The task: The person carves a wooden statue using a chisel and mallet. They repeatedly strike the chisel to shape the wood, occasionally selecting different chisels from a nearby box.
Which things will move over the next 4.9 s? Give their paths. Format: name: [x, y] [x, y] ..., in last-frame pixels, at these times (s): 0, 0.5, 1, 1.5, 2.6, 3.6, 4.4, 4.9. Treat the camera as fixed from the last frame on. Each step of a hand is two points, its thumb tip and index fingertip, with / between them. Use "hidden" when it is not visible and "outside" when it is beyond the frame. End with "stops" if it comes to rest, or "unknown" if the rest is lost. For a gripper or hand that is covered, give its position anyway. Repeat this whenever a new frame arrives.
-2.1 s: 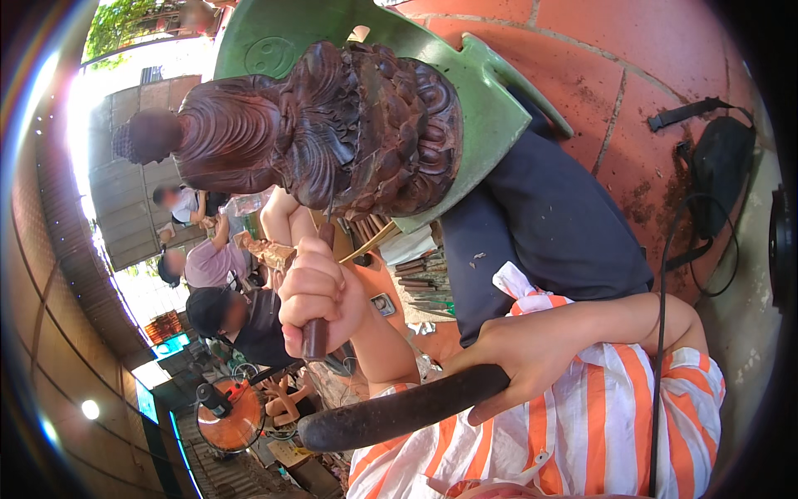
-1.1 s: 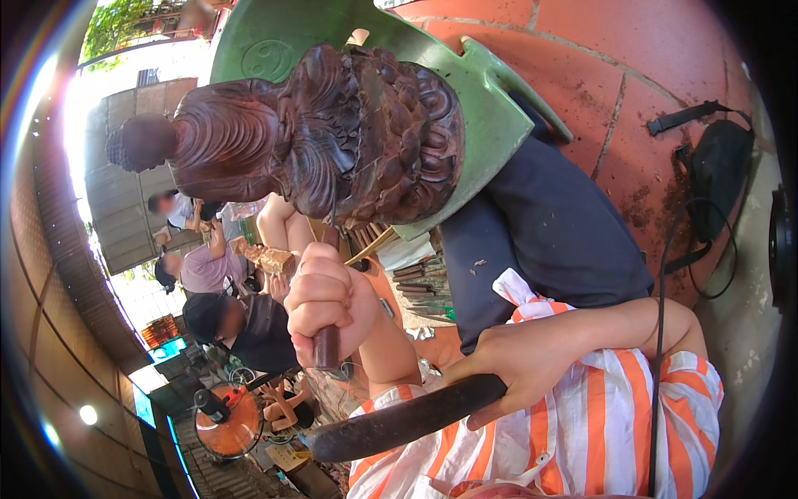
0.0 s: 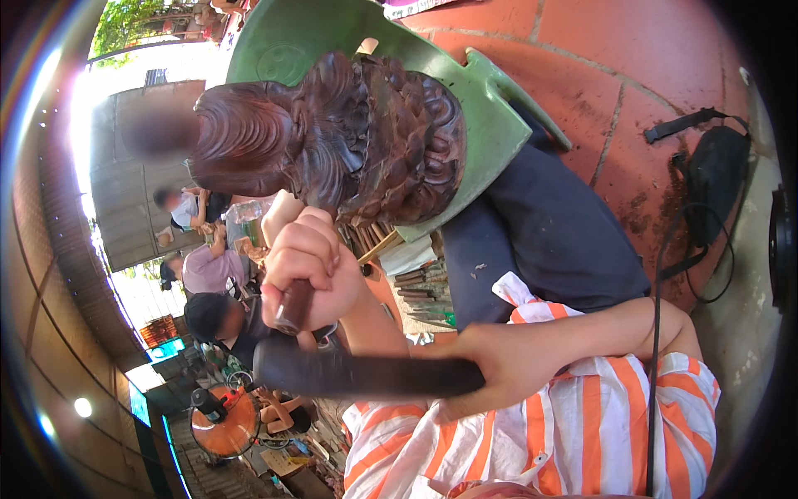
wood-handled carving chisel: [305, 268] [323, 288] [321, 279] [332, 271] [306, 292] [371, 315] [353, 271] [362, 276]
dark wooden club mallet: [399, 377] [419, 404] [425, 410] [426, 411] [426, 402] [453, 344] [450, 375] [462, 379]
left hand: [265, 294]/[327, 278] [261, 353]/[319, 343] [280, 329]/[335, 309] [298, 324]/[348, 294] [223, 362]/[270, 354] [262, 295]/[314, 343] [328, 333]/[369, 313] [358, 333]/[384, 305]
right hand: [441, 423]/[432, 397] [476, 441]/[450, 414] [477, 435]/[466, 414] [477, 436]/[468, 414] [481, 434]/[462, 413] [497, 313]/[480, 284] [497, 344]/[479, 327] [498, 336]/[491, 327]

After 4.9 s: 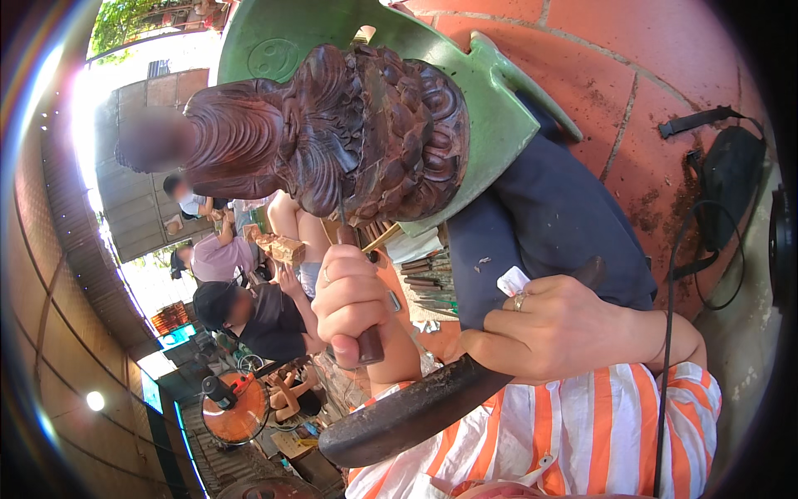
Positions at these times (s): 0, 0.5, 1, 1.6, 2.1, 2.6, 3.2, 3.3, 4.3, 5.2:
wood-handled carving chisel: [357, 284] [357, 280] [349, 291] [358, 280] [358, 283] [350, 283] [317, 262] [313, 260] [330, 281] [286, 264]
dark wooden club mallet: [455, 387] [441, 368] [438, 376] [440, 367] [440, 386] [434, 381] [422, 365] [421, 376] [430, 373] [417, 341]
left hand: [351, 343]/[380, 311] [355, 333]/[379, 300] [347, 353]/[371, 317] [358, 327]/[380, 297] [357, 334]/[384, 302] [345, 333]/[375, 299] [265, 291]/[343, 277] [256, 284]/[340, 274] [293, 344]/[354, 310] [232, 276]/[310, 273]
right hand: [494, 344]/[486, 336] [489, 319]/[482, 315] [492, 324]/[483, 319] [489, 314]/[482, 313] [488, 327]/[478, 326] [484, 317]/[479, 314] [490, 314]/[500, 311] [486, 317]/[500, 315] [499, 323]/[492, 304] [505, 309]/[497, 306]

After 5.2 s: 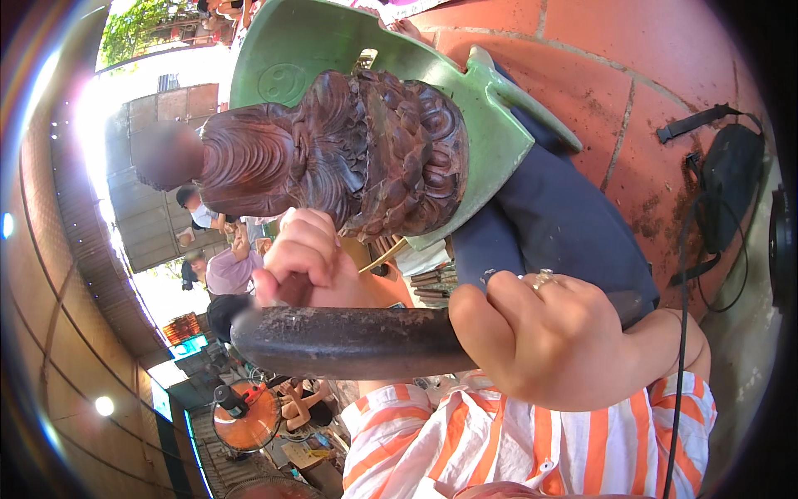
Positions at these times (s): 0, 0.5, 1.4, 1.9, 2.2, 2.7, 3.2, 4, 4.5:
wood-handled carving chisel: [302, 272] [338, 295] [348, 285] [349, 280] [325, 278] [294, 266] [334, 291] [354, 287] [306, 258]
dark wooden club mallet: [418, 342] [429, 386] [419, 399] [415, 352] [401, 405] [406, 345] [416, 378] [419, 402] [401, 362]
left hand: [253, 282]/[324, 280] [300, 362]/[357, 339] [317, 323]/[368, 297] [325, 309]/[371, 293] [280, 313]/[348, 291] [241, 271]/[317, 279] [300, 350]/[354, 325] [332, 350]/[378, 304] [258, 270]/[330, 265]
right hand: [498, 314]/[490, 311] [492, 346]/[488, 336] [481, 339]/[485, 334] [474, 316]/[478, 308] [466, 328]/[465, 315] [482, 299]/[493, 301] [483, 335]/[481, 323] [485, 344]/[483, 335] [493, 315]/[492, 311]

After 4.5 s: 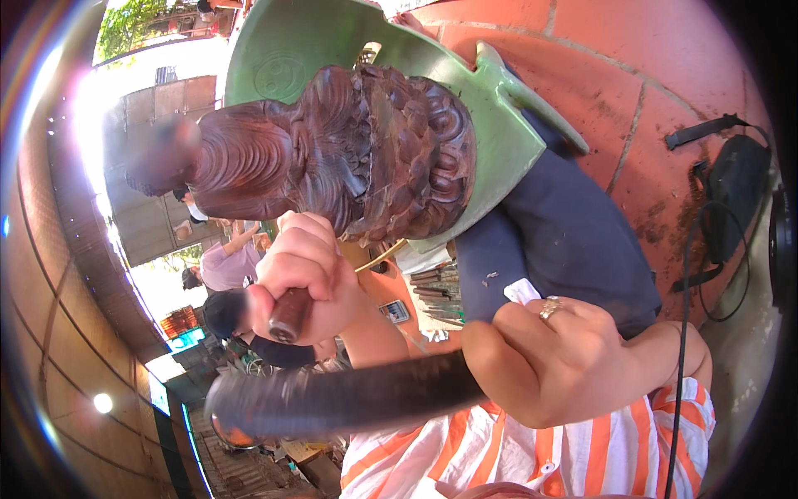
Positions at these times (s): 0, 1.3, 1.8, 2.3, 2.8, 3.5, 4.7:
wood-handled carving chisel: [301, 281] [321, 301] [293, 280] [312, 296] [323, 295] [335, 289] [330, 287]
dark wooden club mallet: [405, 389] [419, 420] [407, 395] [424, 396] [426, 389] [420, 431] [428, 387]
left hand: [249, 296]/[327, 286] [281, 353]/[343, 322] [242, 295]/[316, 289] [267, 360]/[333, 332] [284, 348]/[348, 317] [296, 336]/[362, 299] [290, 346]/[357, 315]
right hand: [500, 338]/[500, 337] [489, 361]/[494, 354] [500, 337]/[506, 333] [503, 347]/[497, 335] [506, 348]/[494, 329] [499, 358]/[492, 345] [499, 332]/[502, 324]

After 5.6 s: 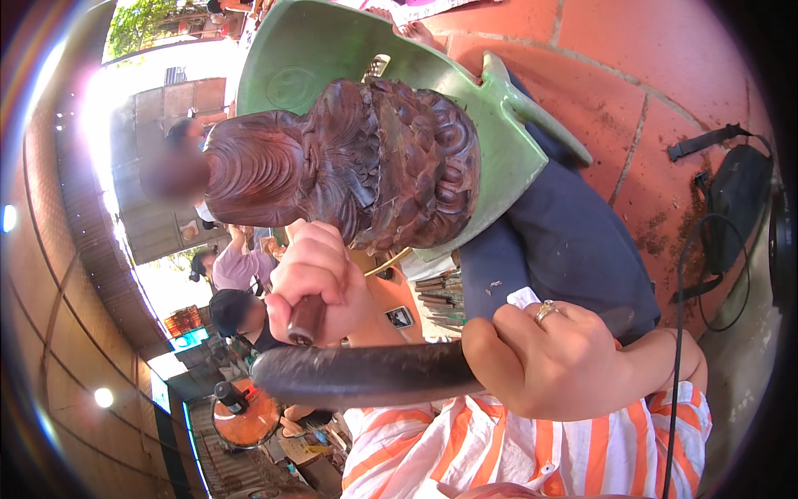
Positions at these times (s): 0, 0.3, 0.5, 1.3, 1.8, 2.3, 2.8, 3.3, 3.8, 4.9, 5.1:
wood-handled carving chisel: [313, 284] [325, 310] [321, 303] [325, 290] [352, 352] [377, 477] outside outside [389, 487] [413, 323] [404, 325]
dark wooden club mallet: [421, 372] [425, 397] [427, 385] [426, 374] [441, 409] [555, 271] [575, 273] [590, 268] [603, 257] [564, 272] [565, 265]
left hand: [267, 304]/[339, 293] [278, 378]/[338, 357] [280, 356]/[341, 331] [286, 316]/[351, 293] [322, 429]/[352, 397] outside outside outside outside [437, 305]/[424, 309] [431, 302]/[420, 305]
right hand: [495, 335]/[499, 331] [501, 357]/[496, 345] [500, 351]/[496, 337] [507, 329]/[510, 328] [497, 372]/[491, 366] [535, 325]/[555, 294] [548, 323]/[564, 290] [554, 324]/[572, 291] [569, 314]/[579, 292] [537, 328]/[549, 296] [537, 327]/[548, 281]

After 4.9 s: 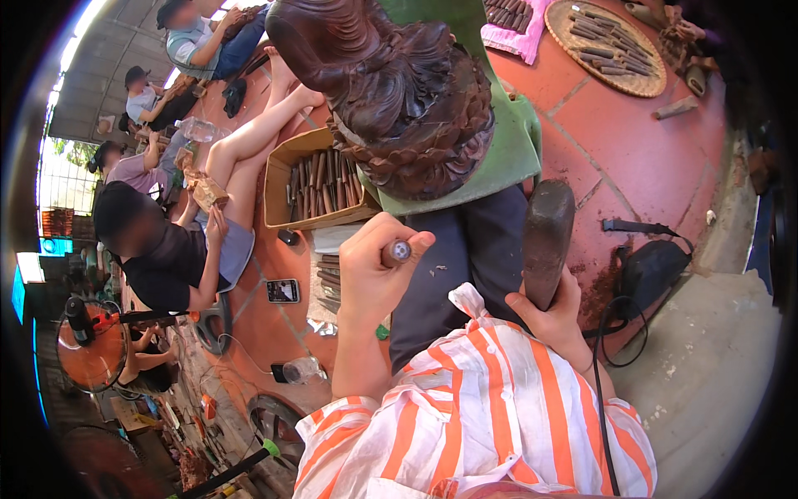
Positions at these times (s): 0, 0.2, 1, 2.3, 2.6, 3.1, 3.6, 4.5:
wood-handled carving chisel: [394, 253] [395, 246] [223, 425] [254, 469] [311, 446] [371, 415] [440, 253] [445, 196]
dark wooden club mallet: [546, 247] [545, 244] [571, 241] [541, 242] [532, 237] [532, 237] [545, 230] [500, 316]
left hand: [431, 239]/[415, 240] [438, 229]/[426, 227] outside unknown
right hand: [506, 295]/[526, 266] [507, 295]/[524, 256] [521, 288]/[535, 267] [508, 291]/[527, 270] [507, 287]/[527, 265] [512, 291]/[532, 268] [538, 277]/[556, 252] [526, 297]/[530, 270]

